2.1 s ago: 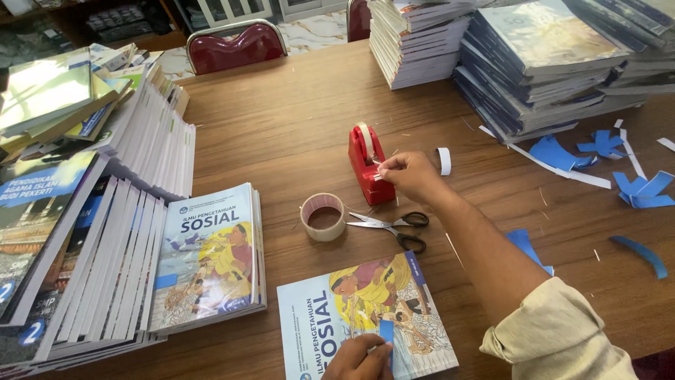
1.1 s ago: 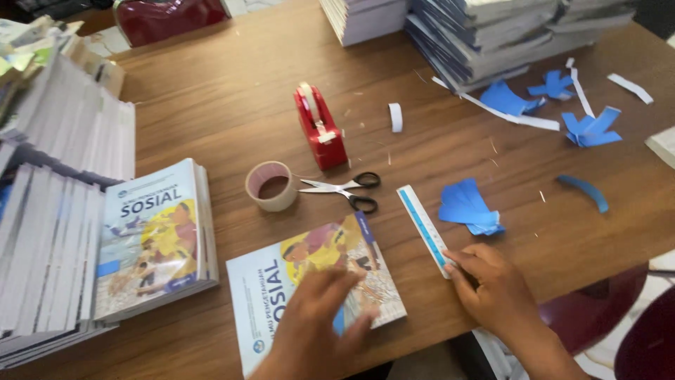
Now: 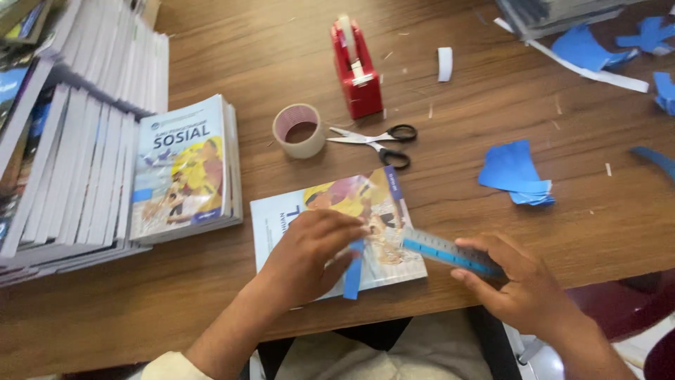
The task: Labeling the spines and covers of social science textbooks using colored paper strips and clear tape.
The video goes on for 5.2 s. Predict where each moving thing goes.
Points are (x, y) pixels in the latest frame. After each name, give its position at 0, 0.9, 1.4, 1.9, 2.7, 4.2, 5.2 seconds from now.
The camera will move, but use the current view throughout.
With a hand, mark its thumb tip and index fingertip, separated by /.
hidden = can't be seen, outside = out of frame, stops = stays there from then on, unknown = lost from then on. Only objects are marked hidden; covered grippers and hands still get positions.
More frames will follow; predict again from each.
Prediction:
blue and white ruler: (454, 254) (417, 269) (417, 265) (417, 263) (417, 263) (429, 260) (398, 214)
blue paper strip: (353, 270) (353, 278) (365, 282) (371, 289) (372, 290) (373, 290) (377, 299)
left hand: (359, 252)/(369, 235) (360, 298)/(345, 262) (370, 299)/(362, 254) (377, 303)/(365, 253) (380, 300)/(363, 250) (385, 305)/(362, 250) (371, 304)/(363, 266)
right hand: (459, 277)/(457, 246) (432, 285)/(421, 260) (433, 282)/(421, 256) (433, 281)/(420, 255) (431, 282)/(419, 256) (445, 279)/(433, 252) (375, 73)/(374, 76)

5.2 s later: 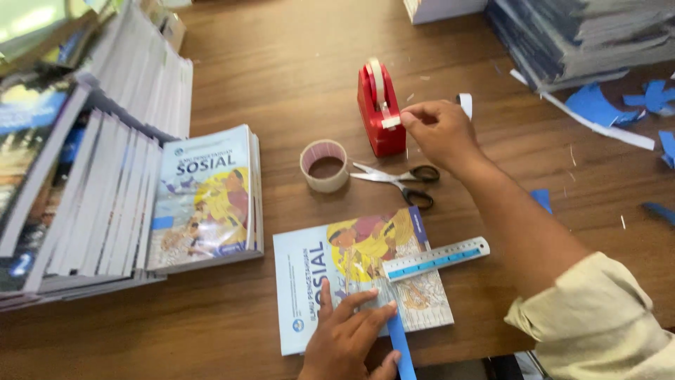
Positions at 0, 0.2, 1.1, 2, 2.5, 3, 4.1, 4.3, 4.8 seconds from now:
left hand: (399, 353)/(392, 311) (400, 350)/(390, 311) (396, 352)/(387, 310) (392, 347)/(388, 312) (392, 346)/(386, 311) (391, 344)/(387, 310) (386, 334)/(387, 310) stops
right hand: (405, 115)/(402, 117) (391, 111)/(404, 131) (388, 155)/(389, 162) (409, 323)/(410, 327) (407, 314)/(416, 315) (410, 317)/(412, 321) (406, 317)/(413, 323) stops

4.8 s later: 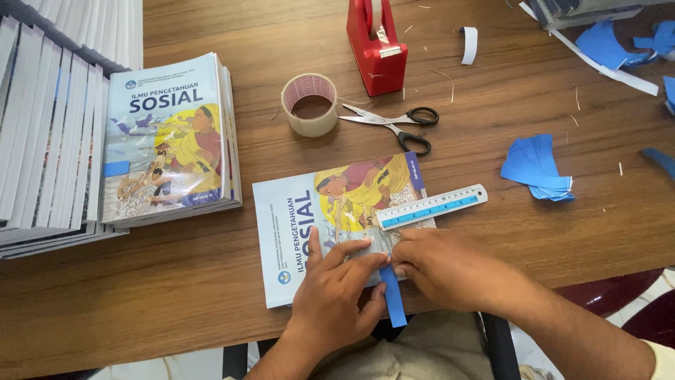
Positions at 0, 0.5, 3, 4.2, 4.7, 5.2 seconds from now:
wide roll of clear tape: (310, 104) (310, 104) (318, 100) (431, 243) (424, 222) (446, 195)
left hand: (383, 286)/(383, 262) (382, 284)/(382, 261) (284, 240)/(280, 191) (290, 252)/(268, 270) (334, 143)/(320, 174) (409, 198)/(408, 197)
right hand: (397, 268)/(402, 271) (397, 272)/(403, 272) (329, 123)/(326, 121) (419, 246)/(408, 233) (432, 233)/(423, 217) (417, 229)/(418, 210)

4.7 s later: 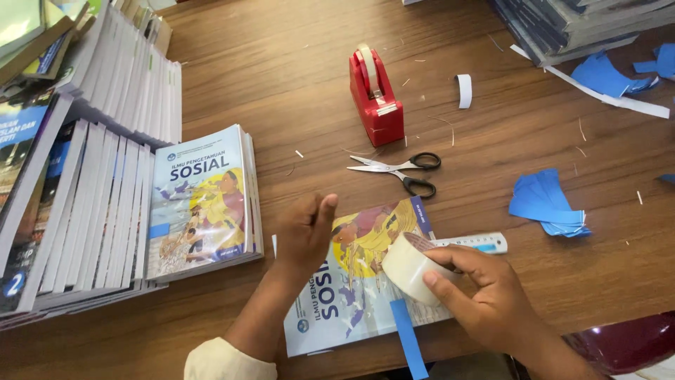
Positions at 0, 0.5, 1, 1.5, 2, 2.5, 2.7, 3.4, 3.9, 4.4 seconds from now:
wide roll of clear tape: (418, 268) (426, 248) (415, 280) (422, 324) (420, 319) (454, 288) (456, 298) (436, 305) (417, 338) outside
left hand: (331, 199)/(323, 226) (399, 248)/(398, 247) (322, 235)/(333, 277) (392, 297)/(411, 283) (392, 292)/(392, 295) (317, 282)/(310, 288) (298, 293)/(287, 296) (234, 336)/(247, 341) (406, 360)/(392, 317) outside
right hand: (430, 276)/(422, 260) (410, 276)/(411, 258) (428, 290)/(415, 270) (441, 301)/(421, 305) (435, 305)/(420, 304) (488, 276)/(471, 273) (489, 289)/(469, 284) (466, 327)/(457, 287) (424, 379)/(429, 352) outside

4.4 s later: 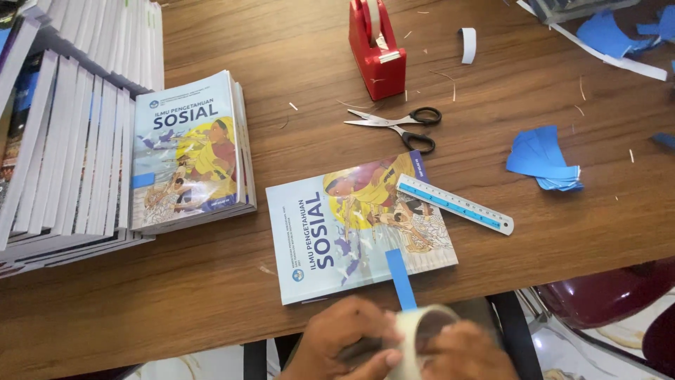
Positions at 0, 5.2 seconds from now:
left hand: (397, 354)/(397, 335) (390, 251)/(385, 231)

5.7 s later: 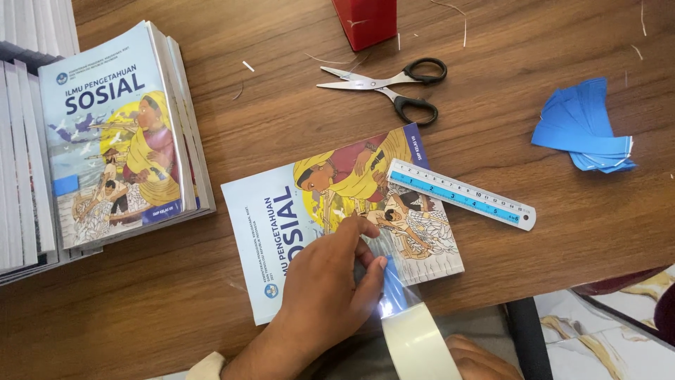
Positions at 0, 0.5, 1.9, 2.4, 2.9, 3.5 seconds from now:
left hand: (379, 265)/(375, 238) (380, 264)/(368, 270) (368, 351)/(400, 279) (384, 376)/(407, 281) outside/(393, 286) (348, 292)/(362, 268)

